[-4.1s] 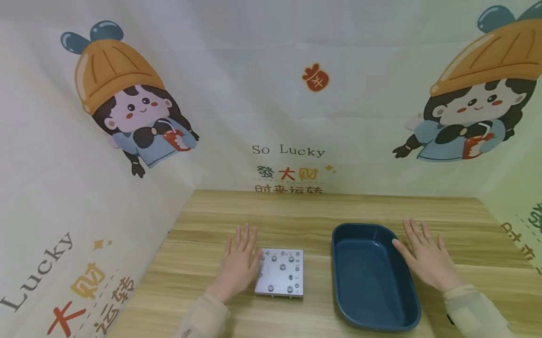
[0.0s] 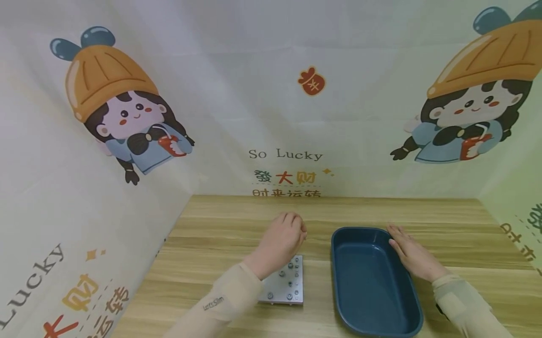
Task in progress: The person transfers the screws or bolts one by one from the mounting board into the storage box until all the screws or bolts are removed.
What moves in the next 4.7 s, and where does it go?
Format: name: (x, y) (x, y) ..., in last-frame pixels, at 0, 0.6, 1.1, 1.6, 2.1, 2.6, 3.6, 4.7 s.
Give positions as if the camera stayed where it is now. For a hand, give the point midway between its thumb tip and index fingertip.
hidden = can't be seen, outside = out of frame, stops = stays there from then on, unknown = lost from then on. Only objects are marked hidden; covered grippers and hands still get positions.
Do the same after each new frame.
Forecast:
thin silver screw: (302, 240) (342, 247) (364, 262) (367, 269) (384, 265) stops
left hand: (296, 226) (331, 237) (351, 250) (355, 257) (342, 249) (299, 234) (275, 252) (274, 251)

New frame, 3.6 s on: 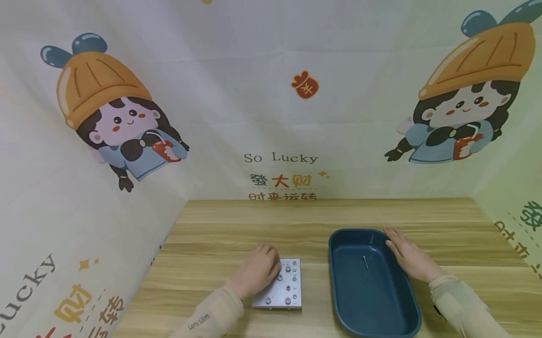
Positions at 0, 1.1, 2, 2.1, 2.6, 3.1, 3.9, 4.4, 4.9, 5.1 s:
small silver screw: hidden hidden (285, 248) (290, 244) (321, 241) (345, 243) (358, 266) (356, 286) stops
left hand: (273, 256) (272, 255) (280, 238) (283, 236) (310, 232) (333, 235) (346, 252) (347, 253) (318, 239) (307, 239)

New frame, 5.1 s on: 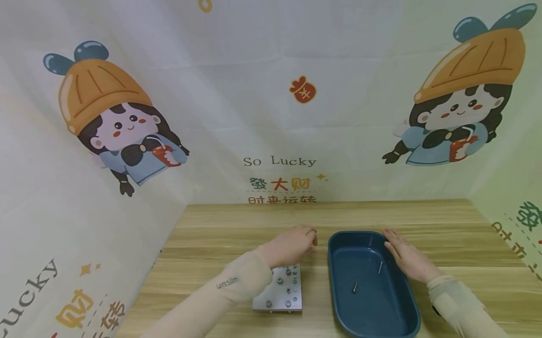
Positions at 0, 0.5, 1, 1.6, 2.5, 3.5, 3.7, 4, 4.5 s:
small silver screw: hidden hidden hidden hidden (301, 253) (331, 248) (339, 247) (350, 249) (364, 256)
left hand: (307, 241) (288, 253) (286, 256) (287, 251) (292, 242) (319, 239) (325, 239) (335, 239) (353, 244)

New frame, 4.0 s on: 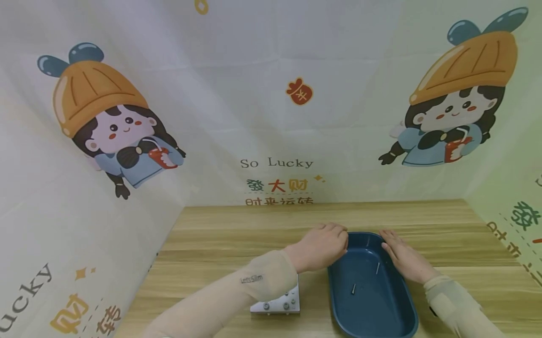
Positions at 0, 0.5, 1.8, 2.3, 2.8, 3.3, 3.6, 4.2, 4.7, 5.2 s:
small silver screw: (346, 251) (362, 258) (373, 263) stops
medium silver screw: hidden hidden hidden hidden (257, 273) (257, 273) (257, 272) (257, 272) (267, 255) (307, 250)
left hand: (332, 240) (350, 245) (309, 229) (273, 243) (247, 255) (252, 260) (253, 264) (252, 262) (261, 248) (299, 240)

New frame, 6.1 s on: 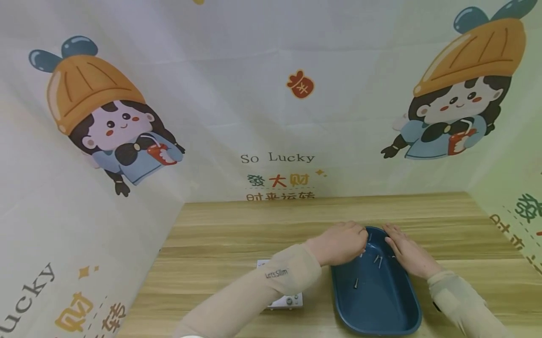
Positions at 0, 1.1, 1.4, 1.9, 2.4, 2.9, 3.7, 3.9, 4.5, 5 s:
medium silver screw: (362, 253) (365, 286) stops
large silver bolt: (280, 278) (280, 278) (280, 278) (280, 278) (280, 278) (280, 277) (287, 257) (300, 252) (337, 254) (356, 257)
left hand: (351, 238) (332, 239) (302, 236) (278, 254) (273, 270) (273, 269) (281, 249) (292, 245) (326, 244) (343, 247)

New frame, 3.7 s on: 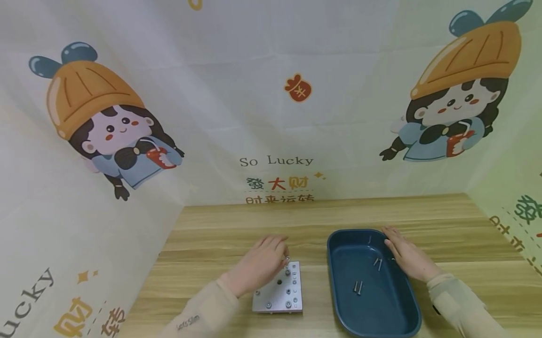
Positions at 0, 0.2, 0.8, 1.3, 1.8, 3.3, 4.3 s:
large silver bolt: (286, 260) (299, 255) (336, 257) (355, 259) (358, 272) stops
left hand: (280, 252) (291, 248) (325, 247) (342, 250) (347, 255) (292, 258) (287, 273)

